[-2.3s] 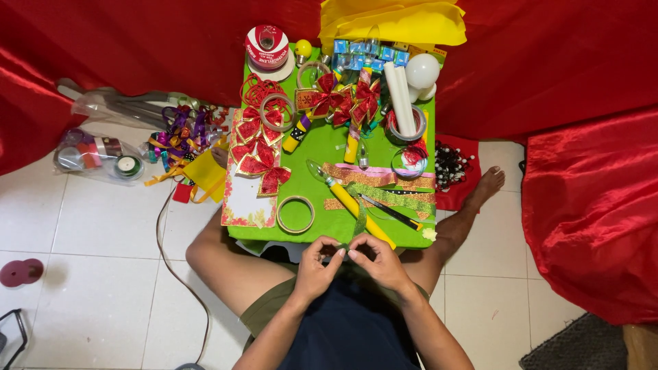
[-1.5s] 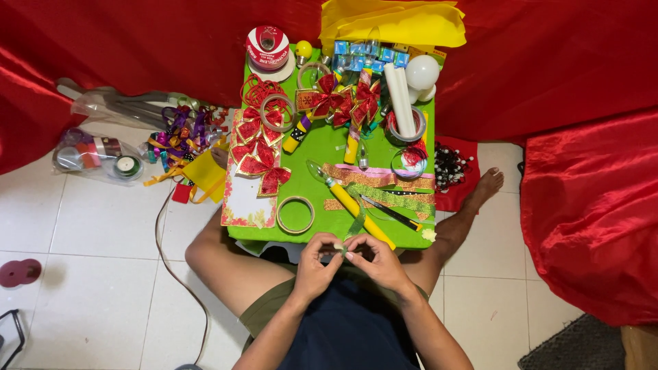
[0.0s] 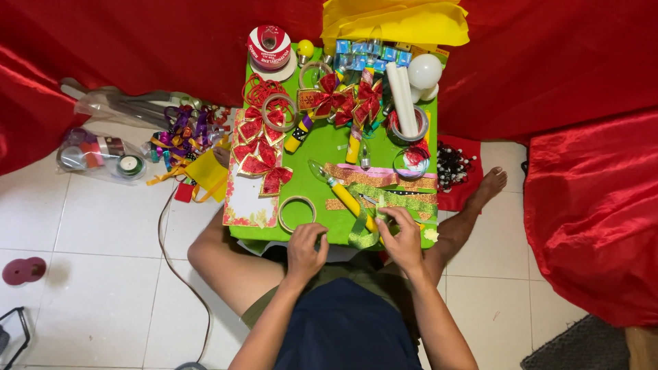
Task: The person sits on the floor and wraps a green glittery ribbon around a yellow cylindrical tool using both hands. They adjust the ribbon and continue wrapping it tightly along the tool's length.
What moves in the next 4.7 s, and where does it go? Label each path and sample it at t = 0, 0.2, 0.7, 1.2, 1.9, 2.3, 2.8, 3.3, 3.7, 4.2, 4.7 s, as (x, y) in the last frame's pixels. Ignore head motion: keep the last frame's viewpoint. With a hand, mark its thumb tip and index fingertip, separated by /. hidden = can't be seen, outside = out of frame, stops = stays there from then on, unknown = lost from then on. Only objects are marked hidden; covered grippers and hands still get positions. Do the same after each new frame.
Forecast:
green glittery ribbon: (360, 224) (360, 223) (357, 221) (358, 219) (358, 218) (357, 217) (354, 215) (351, 213) (351, 213) (345, 219) (354, 214)
yellow cylinder with clear bulb tip: (357, 209) (357, 209) (357, 209) (356, 208) (357, 208) (356, 208) (351, 204) (334, 216) (326, 224) (304, 222) (304, 237)
left hand: (324, 236)/(328, 232) (324, 235)/(328, 232) (324, 234)/(328, 233) (324, 234)/(328, 234) (324, 234)/(329, 233) (325, 235)/(329, 233) (326, 232)/(328, 223) (331, 231)/(326, 219) (325, 230)/(325, 217) (305, 230)/(299, 216) (297, 238)/(299, 228)
right hand: (378, 220)/(379, 210) (373, 222)/(378, 206) (367, 227)/(371, 209) (367, 229)/(369, 211) (365, 229)/(369, 212) (367, 228)/(367, 211) (364, 230)/(370, 215) (351, 242)/(355, 227) (346, 248)/(348, 231) (367, 234)/(368, 222) (375, 228)/(373, 220)

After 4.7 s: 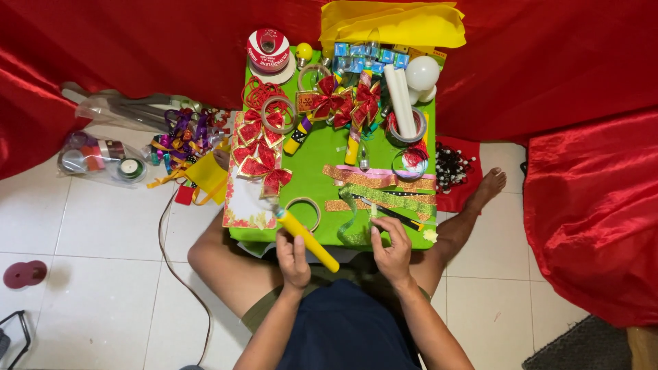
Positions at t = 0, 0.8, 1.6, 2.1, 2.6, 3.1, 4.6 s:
yellow cylinder with clear bulb tip: (303, 236) (328, 242) (330, 242) (332, 243) stops
left hand: (296, 238)/(299, 228) (329, 240)/(327, 234) (331, 242)/(328, 234) (332, 241)/(330, 235) (335, 242)/(332, 235) (332, 242)/(330, 235) (339, 245)/(335, 237)
right hand: (374, 228)/(372, 220) (374, 228)/(370, 221) (370, 229)/(366, 223) (369, 230)/(367, 224) (362, 234)/(361, 231) stops

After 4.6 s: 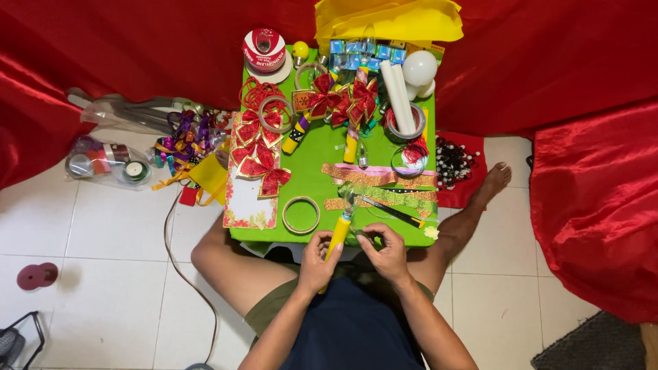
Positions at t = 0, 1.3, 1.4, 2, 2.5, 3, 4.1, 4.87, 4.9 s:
right hand: (360, 236)/(364, 229) (355, 238)/(352, 234) stops

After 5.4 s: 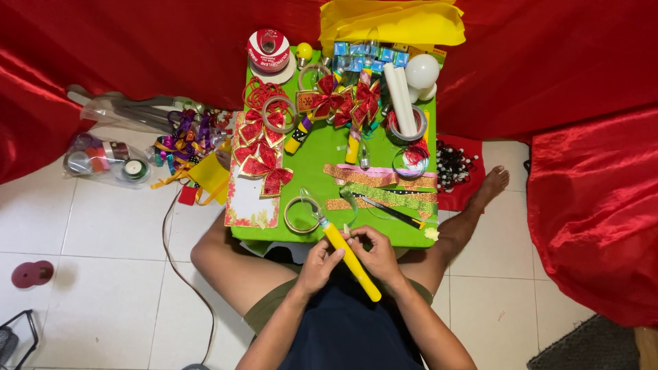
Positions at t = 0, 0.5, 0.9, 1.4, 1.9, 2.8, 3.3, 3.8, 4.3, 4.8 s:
green glittery ribbon: (355, 215) (355, 215) (355, 215) (339, 250) (357, 217) stops
yellow cylinder with clear bulb tip: (345, 253) (341, 247) (332, 240) (358, 233) (351, 246) stops
left hand: (343, 249)/(348, 234) (337, 245)/(340, 229) (330, 241)/(330, 225) (324, 235)/(326, 229) (331, 238)/(329, 235) (334, 239)/(326, 235) (333, 239)/(325, 235) (333, 239)/(324, 236) (334, 240)/(322, 231) (333, 241)/(322, 228)
right hand: (348, 241)/(349, 235) (350, 238)/(355, 227) (338, 259)/(343, 237) (355, 244)/(353, 225) (347, 249)/(345, 232) stops

